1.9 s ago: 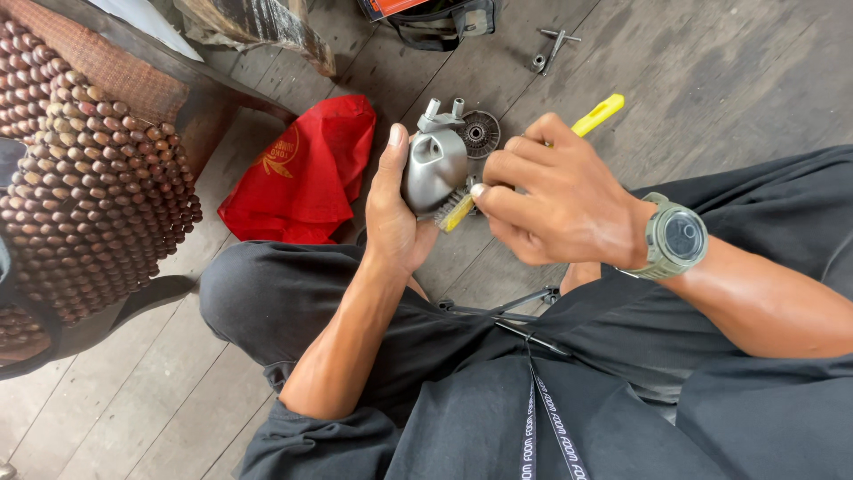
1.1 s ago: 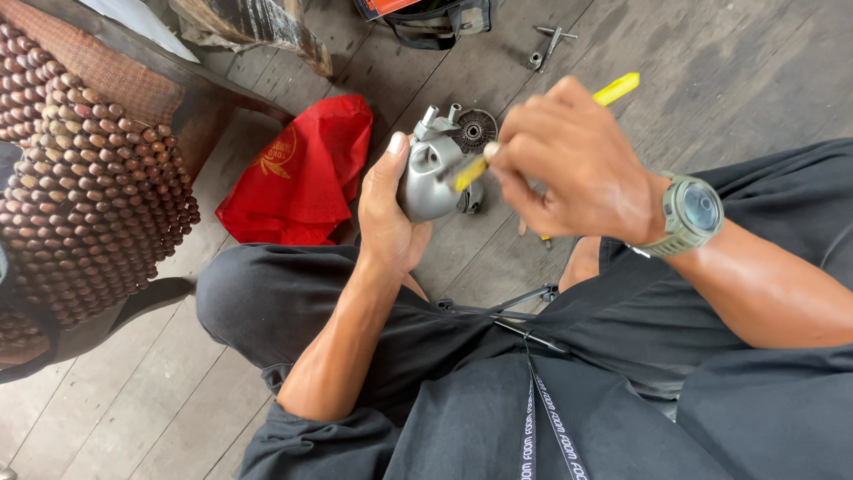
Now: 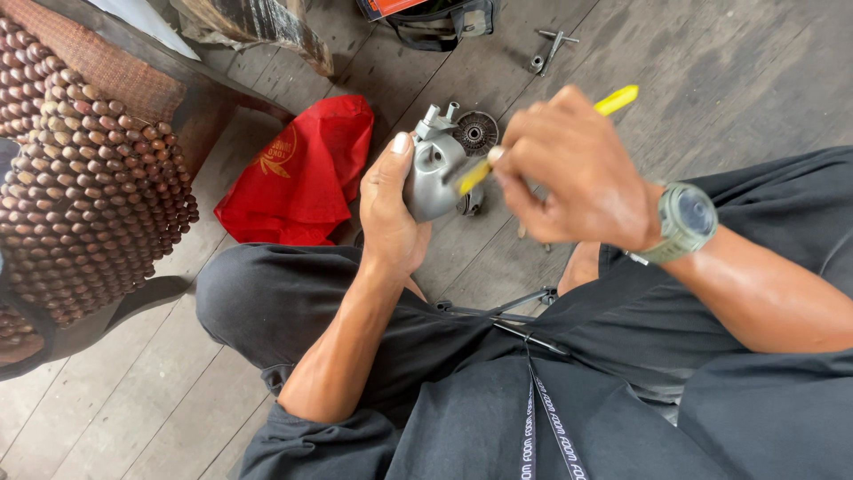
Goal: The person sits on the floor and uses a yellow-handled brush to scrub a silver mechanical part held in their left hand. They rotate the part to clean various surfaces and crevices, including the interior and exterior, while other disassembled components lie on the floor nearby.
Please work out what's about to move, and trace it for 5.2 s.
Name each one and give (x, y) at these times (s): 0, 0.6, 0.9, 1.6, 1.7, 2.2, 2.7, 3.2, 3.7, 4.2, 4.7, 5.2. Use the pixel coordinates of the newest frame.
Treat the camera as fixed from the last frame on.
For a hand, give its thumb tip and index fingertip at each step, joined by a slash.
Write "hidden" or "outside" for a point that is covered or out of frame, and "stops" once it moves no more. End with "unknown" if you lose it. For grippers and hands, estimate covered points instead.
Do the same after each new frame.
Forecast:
silver metal gear housing: (433, 172) (437, 175) (435, 174) (437, 172) (440, 170) (424, 172) (415, 157) (435, 179) (454, 173) (460, 182) (456, 189) (453, 187)
yellow-handled brush: (546, 139) (552, 124) (549, 128) (547, 127) (527, 157) (532, 142) (487, 158) (539, 156) (533, 156) (539, 166) (540, 168) (534, 160)
left hand: (403, 137)/(433, 152) (406, 140)/(433, 156) (405, 141)/(433, 150) (406, 140)/(434, 149) (408, 138)/(428, 155) (374, 138)/(419, 136) (344, 125)/(413, 96) (382, 157)/(426, 127) (417, 147)/(443, 125) (425, 153)/(463, 149) (421, 157)/(460, 157) (419, 155)/(456, 158)
right hand: (498, 156)/(526, 182) (505, 142)/(521, 159) (498, 146)/(520, 163) (497, 150)/(517, 164) (484, 186)/(496, 198) (474, 163)/(505, 183) (478, 177)/(491, 181) (494, 179)/(500, 183) (494, 174)/(499, 185) (498, 185)/(503, 196) (502, 183)/(505, 192) (494, 180)/(500, 188)

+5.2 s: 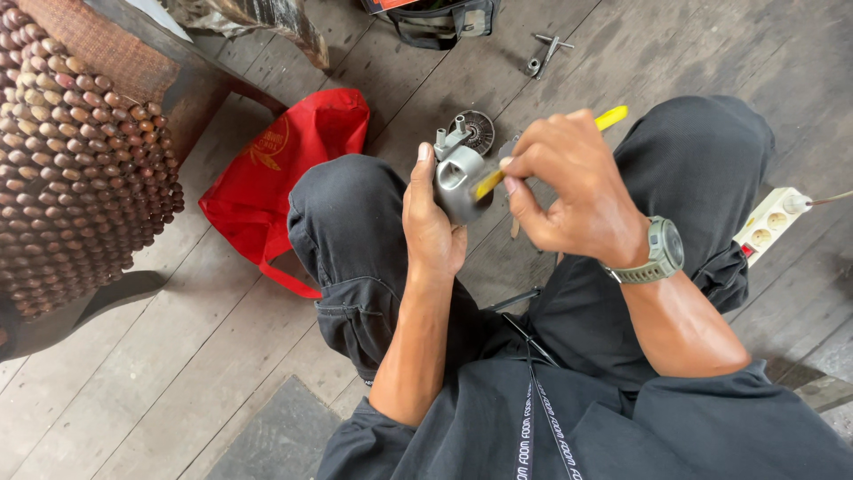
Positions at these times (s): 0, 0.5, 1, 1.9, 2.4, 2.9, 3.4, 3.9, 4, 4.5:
yellow-handled brush: (549, 152) (557, 147) (541, 159) (534, 150) (536, 145) (545, 135) (523, 151) (547, 132) (526, 150) (555, 126)
left hand: (426, 145)/(464, 150) (424, 149)/(462, 148) (416, 146)/(455, 150) (413, 150)/(455, 146) (413, 153)/(455, 144) (413, 152)/(454, 136) (411, 151)/(451, 135) (413, 153)/(450, 133) (413, 154)/(449, 138) (414, 156)/(447, 131)
right hand: (507, 172)/(512, 180) (513, 166)/(521, 174) (499, 183)/(505, 191) (503, 170)/(501, 176) (509, 163)/(503, 170) (526, 150)/(513, 156) (514, 172)/(493, 182) (519, 156)/(511, 159) (519, 176)/(489, 185) (526, 146)/(518, 152)

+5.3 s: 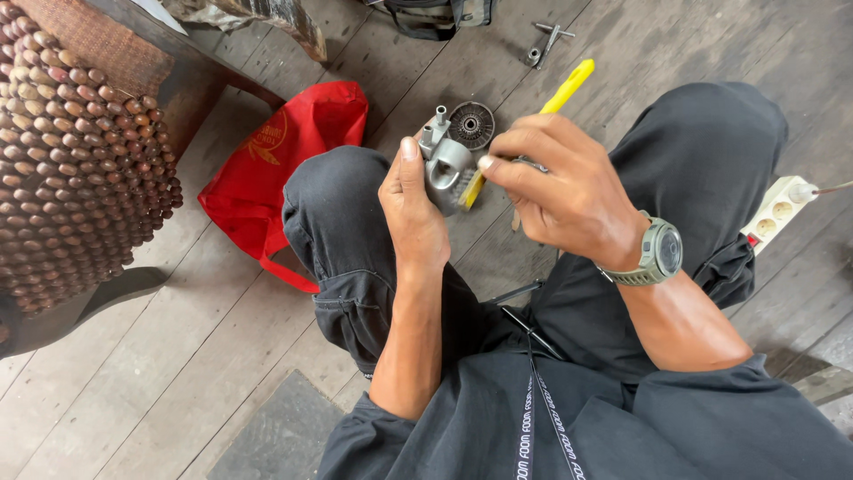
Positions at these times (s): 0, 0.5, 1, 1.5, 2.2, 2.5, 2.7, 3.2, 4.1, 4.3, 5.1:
silver metal gear housing: (446, 171) (451, 173) (450, 170) (449, 171) (453, 172) (453, 173) (457, 175) (455, 176) (457, 178) (459, 179) (467, 180)
yellow-handled brush: (525, 133) (547, 118) (531, 133) (546, 122) (534, 133) (534, 132) (555, 114) (539, 129) (533, 132) (549, 115) (557, 110)
left hand: (406, 141)/(445, 127) (411, 145)/(444, 124) (408, 143)/(443, 122) (408, 146)/(440, 122) (413, 146)/(444, 122) (416, 148)/(447, 122) (419, 147)/(449, 123) (415, 148)/(449, 123) (416, 149)/(454, 124) (423, 149)/(458, 128) (432, 149)/(466, 131)
right hand: (500, 169)/(490, 168) (519, 138)/(510, 144) (509, 163)/(491, 167) (513, 148)/(505, 149) (510, 164)/(496, 167) (506, 166)/(494, 162) (521, 137)/(515, 139) (509, 163)/(498, 162) (527, 157)/(496, 167) (519, 145)/(510, 145) (531, 131)/(517, 136)

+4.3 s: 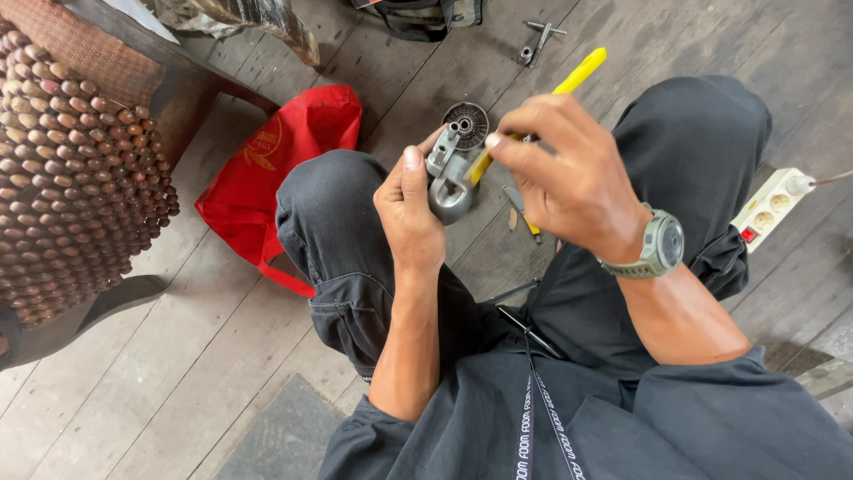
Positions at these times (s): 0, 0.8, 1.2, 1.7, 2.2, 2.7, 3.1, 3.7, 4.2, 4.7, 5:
yellow-handled brush: (536, 116) (544, 110) (540, 113) (551, 105) (537, 119) (539, 120) (532, 124) (539, 111) (552, 102) stops
left hand: (413, 152)/(449, 130) (422, 152)/(456, 133) (427, 154)/(461, 135) stops
right hand: (507, 146)/(498, 147) (519, 132)/(505, 137) (520, 140)/(500, 142) (526, 125)/(510, 131) (496, 149)/(494, 150) (498, 151)/(493, 147) (498, 152)/(490, 151) (512, 129)/(497, 135) (526, 122)/(506, 131) stops

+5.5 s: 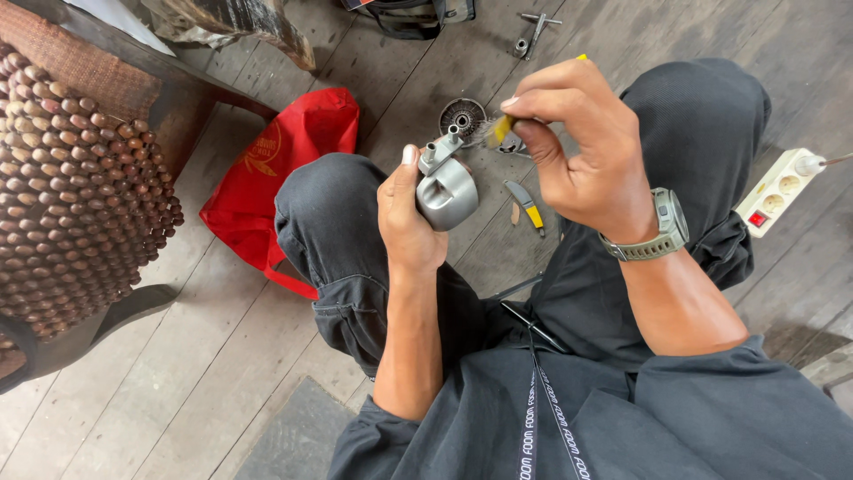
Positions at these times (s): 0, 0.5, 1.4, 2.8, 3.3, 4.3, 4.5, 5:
yellow-handled brush: (538, 99) (525, 106) (538, 95) (521, 105) (541, 90) (516, 112) (536, 95) (530, 105)
left hand: (408, 154)/(448, 159) (414, 153)/(452, 137) (416, 153)/(453, 137) (414, 149)/(455, 140) (419, 153)/(456, 135) (417, 155)/(454, 137) (418, 155)/(454, 137) (416, 151)/(455, 145)
right hand: (520, 115)/(511, 109) (493, 135)/(480, 139) (504, 122)/(488, 130) (484, 137)/(475, 139) (512, 113)/(492, 126) (494, 141)/(472, 153) (503, 126)/(485, 134) (531, 111)/(515, 104)

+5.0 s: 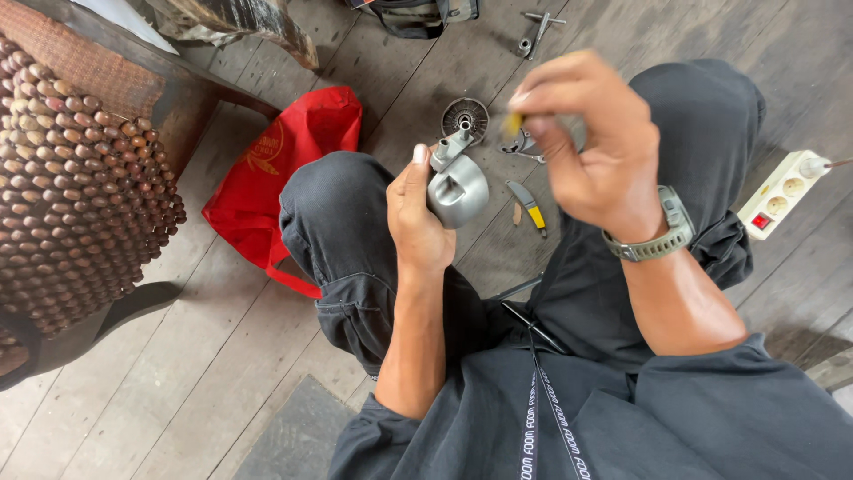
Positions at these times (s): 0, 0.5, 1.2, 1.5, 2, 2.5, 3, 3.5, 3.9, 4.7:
yellow-handled brush: (533, 107) (530, 100) (543, 89) (545, 87) (533, 97) (527, 104) (526, 107) (555, 83) (537, 97) (535, 97)
left hand: (418, 151)/(457, 146) (418, 151)/(457, 138) (420, 153)/(457, 134) (421, 153)/(459, 135) (420, 153)/(457, 134) (420, 153)/(454, 134) (421, 154)/(453, 132) (411, 165)/(449, 127) (402, 154)/(435, 116) (412, 151)/(435, 112)
right hand: (534, 113)/(518, 106) (493, 131)/(484, 133) (507, 114)/(492, 126) (509, 112)/(496, 124) (502, 132)/(486, 141) (511, 138)/(479, 158) (512, 141)/(480, 160) (516, 112)/(502, 115) (502, 119)/(490, 123) (502, 121)/(492, 126)

